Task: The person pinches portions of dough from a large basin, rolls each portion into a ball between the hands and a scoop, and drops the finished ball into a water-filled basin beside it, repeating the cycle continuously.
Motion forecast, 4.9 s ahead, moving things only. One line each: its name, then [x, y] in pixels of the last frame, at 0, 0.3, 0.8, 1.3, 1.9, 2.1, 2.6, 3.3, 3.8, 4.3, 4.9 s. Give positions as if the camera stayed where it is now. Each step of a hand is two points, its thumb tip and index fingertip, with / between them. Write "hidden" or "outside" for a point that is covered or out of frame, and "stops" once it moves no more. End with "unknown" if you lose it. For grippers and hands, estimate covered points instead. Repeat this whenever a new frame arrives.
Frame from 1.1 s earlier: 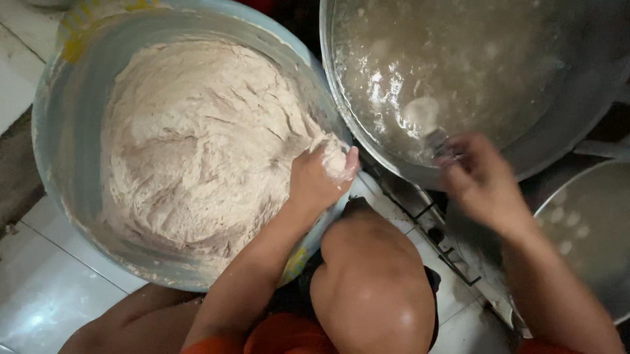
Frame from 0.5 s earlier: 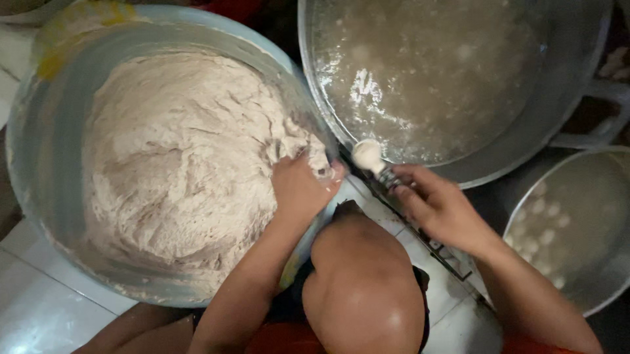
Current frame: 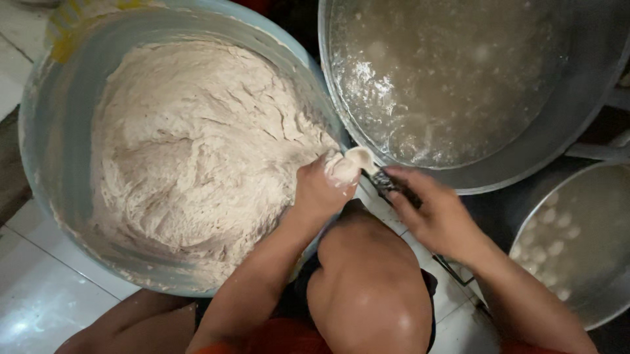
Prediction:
small white scoop with dark handle: [374, 172] [376, 182] [398, 168] [378, 167] [444, 121] [400, 156] [361, 183] [379, 165] [386, 159] [412, 141] [362, 176]
pale dough ball: [343, 169] [360, 167] hidden hidden hidden hidden hidden hidden hidden hidden hidden
pale dough ball: hidden hidden [337, 174] [363, 151] hidden hidden hidden hidden hidden hidden hidden
pale dough ball: hidden hidden hidden hidden hidden [324, 159] [342, 168] hidden hidden hidden hidden
pale dough ball: hidden hidden hidden hidden hidden hidden hidden [329, 168] [369, 141] hidden hidden
pale dough ball: hidden hidden hidden hidden hidden hidden hidden hidden hidden [326, 161] [343, 159]
left hand: [357, 170]/[343, 158] [352, 175]/[334, 159] [357, 166]/[338, 158] [282, 172]/[240, 156] [332, 168]/[307, 164] [345, 153]/[320, 145] [341, 166]/[330, 155] [346, 162]/[329, 152] [343, 164]/[314, 146] [345, 157]/[333, 154] [343, 169]/[318, 143]
right hand: [396, 197]/[391, 170] [395, 204]/[387, 181] [413, 193]/[411, 163] [397, 190]/[387, 167] [451, 152]/[458, 126] [417, 184]/[413, 159] [386, 204]/[373, 181] [401, 190]/[395, 162] [405, 182]/[398, 153] [429, 171]/[428, 146] [383, 200]/[375, 174]

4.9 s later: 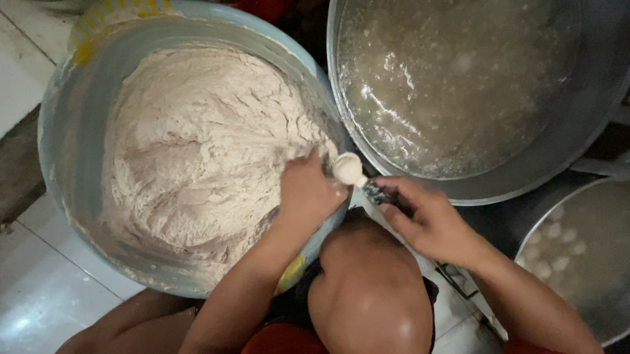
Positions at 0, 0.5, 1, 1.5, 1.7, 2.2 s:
small white scoop with dark handle: [365, 184] [414, 119] [371, 171] [368, 171] [408, 129] [462, 93]
pale dough ball: hidden hidden [337, 171] [351, 156] [397, 110] [436, 78]
left hand: [347, 177]/[323, 150] [349, 167]/[329, 163] [350, 168]/[335, 157] [327, 155]/[282, 124] [309, 135]/[270, 134] [350, 151]/[334, 156]
right hand: [385, 208]/[379, 182] [426, 148]/[432, 125] [395, 197]/[388, 172] [391, 189]/[381, 168] [421, 150]/[414, 130] [458, 116]/[465, 96]

